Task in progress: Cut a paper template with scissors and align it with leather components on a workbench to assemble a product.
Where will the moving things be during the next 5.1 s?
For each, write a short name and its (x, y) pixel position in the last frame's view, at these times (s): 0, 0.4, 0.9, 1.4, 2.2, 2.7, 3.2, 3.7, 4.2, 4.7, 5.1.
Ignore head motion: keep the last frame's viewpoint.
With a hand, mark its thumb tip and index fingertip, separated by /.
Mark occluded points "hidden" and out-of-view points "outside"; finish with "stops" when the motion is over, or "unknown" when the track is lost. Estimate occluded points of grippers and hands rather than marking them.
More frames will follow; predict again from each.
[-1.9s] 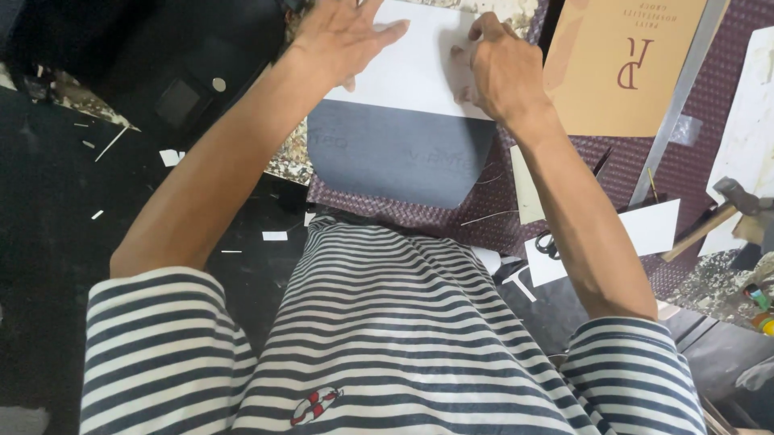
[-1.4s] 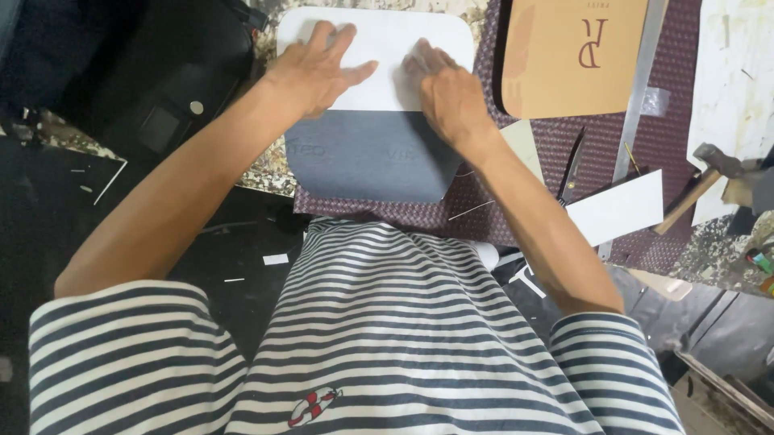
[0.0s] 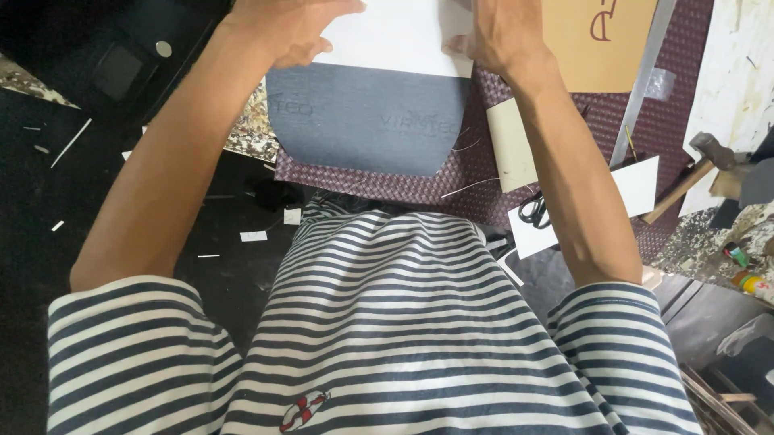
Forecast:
white rounded paper template: (385, 24) (381, 10) (377, 6) (381, 9) (381, 7) (384, 12) (383, 14) (376, 16) (378, 15) (378, 9) (338, 105)
blue-gray leather panel: (366, 111) (378, 107) (386, 108) (381, 104) (376, 104) (381, 111) (375, 110) (371, 113) (372, 112) (378, 112) (351, 136)
left hand: (327, 43)/outside (313, 57)/(361, 14) (347, 33)/outside (360, 29)/outside (354, 43)/outside (361, 45)/outside (246, 56)/(238, 44) (267, 94)/(258, 85) (279, 90)/(268, 77) (298, 65)/(238, 24) (251, 77)/outside

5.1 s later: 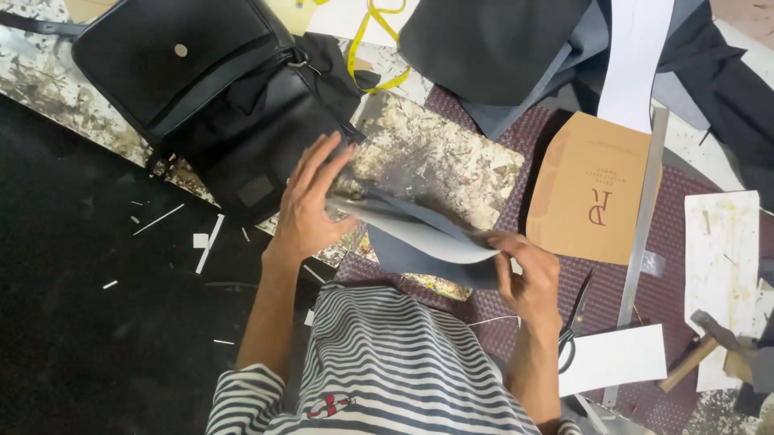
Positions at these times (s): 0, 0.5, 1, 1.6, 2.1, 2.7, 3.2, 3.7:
white rounded paper template: (417, 236) (391, 216) (169, 90) (172, 87) (178, 90) (66, 181) (193, 65) (190, 50)
blue-gray leather panel: (423, 256) (427, 243) (240, 52) (293, 102) stops
black rounded leather panel: (484, 42) (484, 42) (503, 10) (398, 119) outside (253, 63) stops
left hand: (360, 209)/(346, 145) (339, 224)/(340, 206) (167, 97)/(120, 94) (366, 116)/(349, 85) (213, 145)/(153, 149) (100, 244)/(81, 247) (194, 130)/(158, 128) (235, 139)/(216, 127)
right hand: (493, 246)/(487, 245) (467, 228)/(460, 222) (463, 119)/(453, 99) (365, 200)/(355, 202) (346, 1)/outside (322, 99)/(322, 88) (434, 49)/(448, 33) outside

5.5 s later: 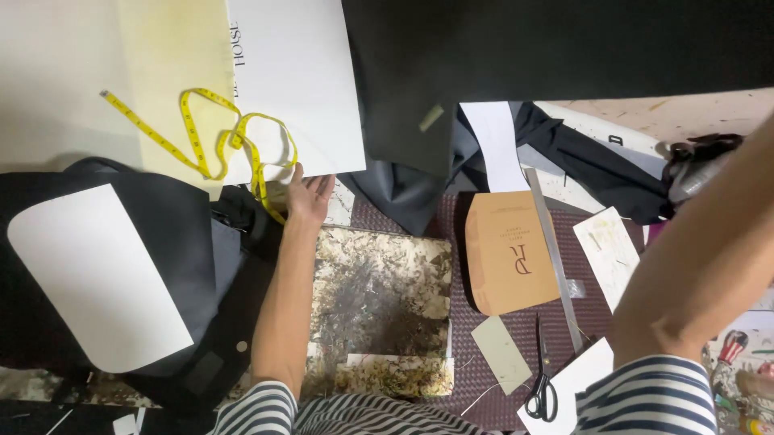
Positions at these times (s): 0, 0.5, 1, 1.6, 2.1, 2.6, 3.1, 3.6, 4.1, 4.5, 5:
large dark gray notched sheet: hidden hidden (342, 182) (349, 267) (333, 261) (324, 265) (328, 261) (358, 279) (286, 291) (276, 289) (311, 275)
small beige strip: (431, 117) (431, 117) (431, 117) (431, 117) (425, 256) (534, 303) hidden hidden hidden hidden hidden
tan cardboard template with logo: (514, 251) (514, 251) (514, 251) (514, 251) (514, 251) (514, 251) (514, 251) (541, 247) (386, 289) (374, 279) (416, 302)
large white printed paper sheet: (296, 91) (309, 105) hidden hidden hidden hidden hidden hidden hidden hidden hidden
left hand: (299, 164)/(313, 172) (463, 173)/(444, 154) (315, 246)/(294, 238) (274, 324)/(258, 329) (262, 336)/(234, 347) (243, 348)/(198, 361) (255, 348)/(224, 356) (305, 367)/(279, 373) (269, 387)/(277, 390) (262, 386)/(267, 391) (258, 387)/(259, 393)

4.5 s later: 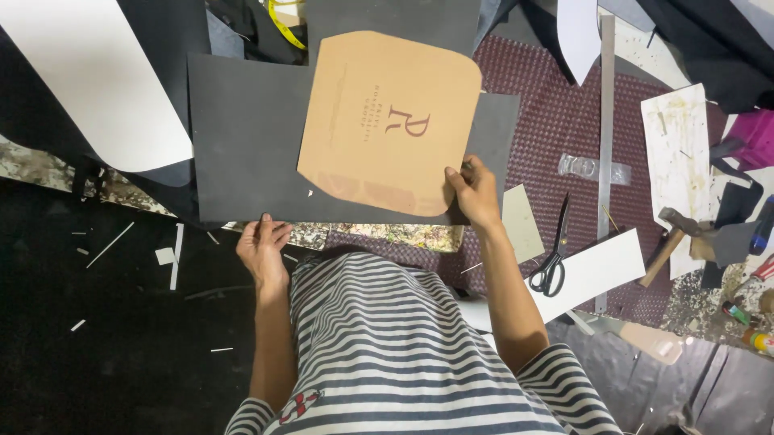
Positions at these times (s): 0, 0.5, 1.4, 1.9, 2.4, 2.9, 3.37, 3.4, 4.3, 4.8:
large dark gray notched sheet: (284, 127) (323, 121) (272, 124) stops
tan cardboard template with logo: (389, 123) (438, 159) (376, 111) (388, 125) (383, 134) stops
left hand: (267, 215)/(273, 222) (263, 217)/(265, 223) (319, 185)/(298, 155) (315, 179)/(305, 164) (308, 185)/(291, 176) (308, 189)/(291, 182) (308, 188)/(292, 184) (309, 188)/(292, 184) (308, 186)/(290, 184) (308, 189)/(271, 169)
right hand: (448, 170)/(451, 161) (496, 193)/(497, 189) (423, 182)/(424, 186) (445, 189)/(453, 191) (450, 191)/(455, 195) (449, 193)/(455, 198) (446, 194)/(453, 199) (446, 194)/(454, 199) (451, 196)/(459, 200) (452, 199)/(502, 179)

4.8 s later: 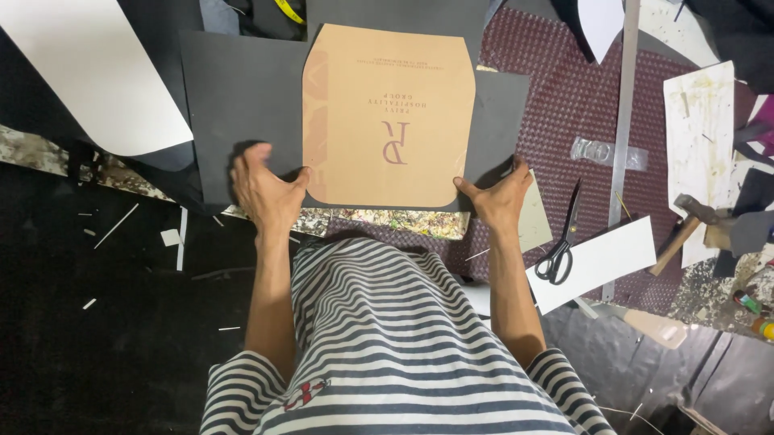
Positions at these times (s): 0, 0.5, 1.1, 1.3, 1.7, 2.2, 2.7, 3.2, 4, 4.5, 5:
large dark gray notched sheet: (269, 103) (276, 115) stops
tan cardboard template with logo: (388, 116) (394, 128) (394, 128) (394, 128) (401, 136) (399, 132) (399, 133) (398, 132) (398, 131) (399, 131) (394, 137)
left hand: (307, 172)/(267, 150) (223, 165)/(192, 155) (215, 151)/(200, 143) (216, 151)/(193, 140) (402, 179)/(397, 124) (406, 179)/(408, 128) (404, 177)/(398, 120) (398, 151)/(386, 96) (405, 119)/(401, 69) (411, 111)/(403, 60) (440, 113)/(435, 69)
right hand: (457, 182)/(510, 162) (497, 186)/(506, 183) (500, 211)/(508, 209) (501, 211)/(508, 209) (449, 192)/(476, 158) (421, 184)/(437, 145) (409, 143)/(430, 98) (407, 140)/(430, 95) (404, 130)/(433, 83) (413, 117)/(435, 74) (436, 119)/(451, 82)

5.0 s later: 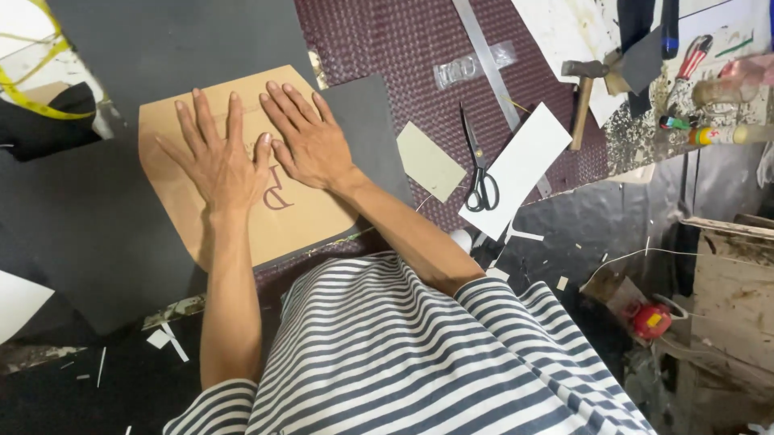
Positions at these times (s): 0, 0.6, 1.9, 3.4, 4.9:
thin brass marking tool: (520, 108) hidden (103, 90) (140, 94) (243, 64)
left hand: (268, 134)/(236, 94) (280, 140)/(236, 97) (258, 138)/(188, 107) (256, 134)/(199, 107) (263, 130)/(262, 97)
right hand: (272, 139)/(262, 96) (515, 111)/(509, 87) (124, 80)/(114, 78) (152, 87)/(163, 86) (259, 61)/(260, 61)

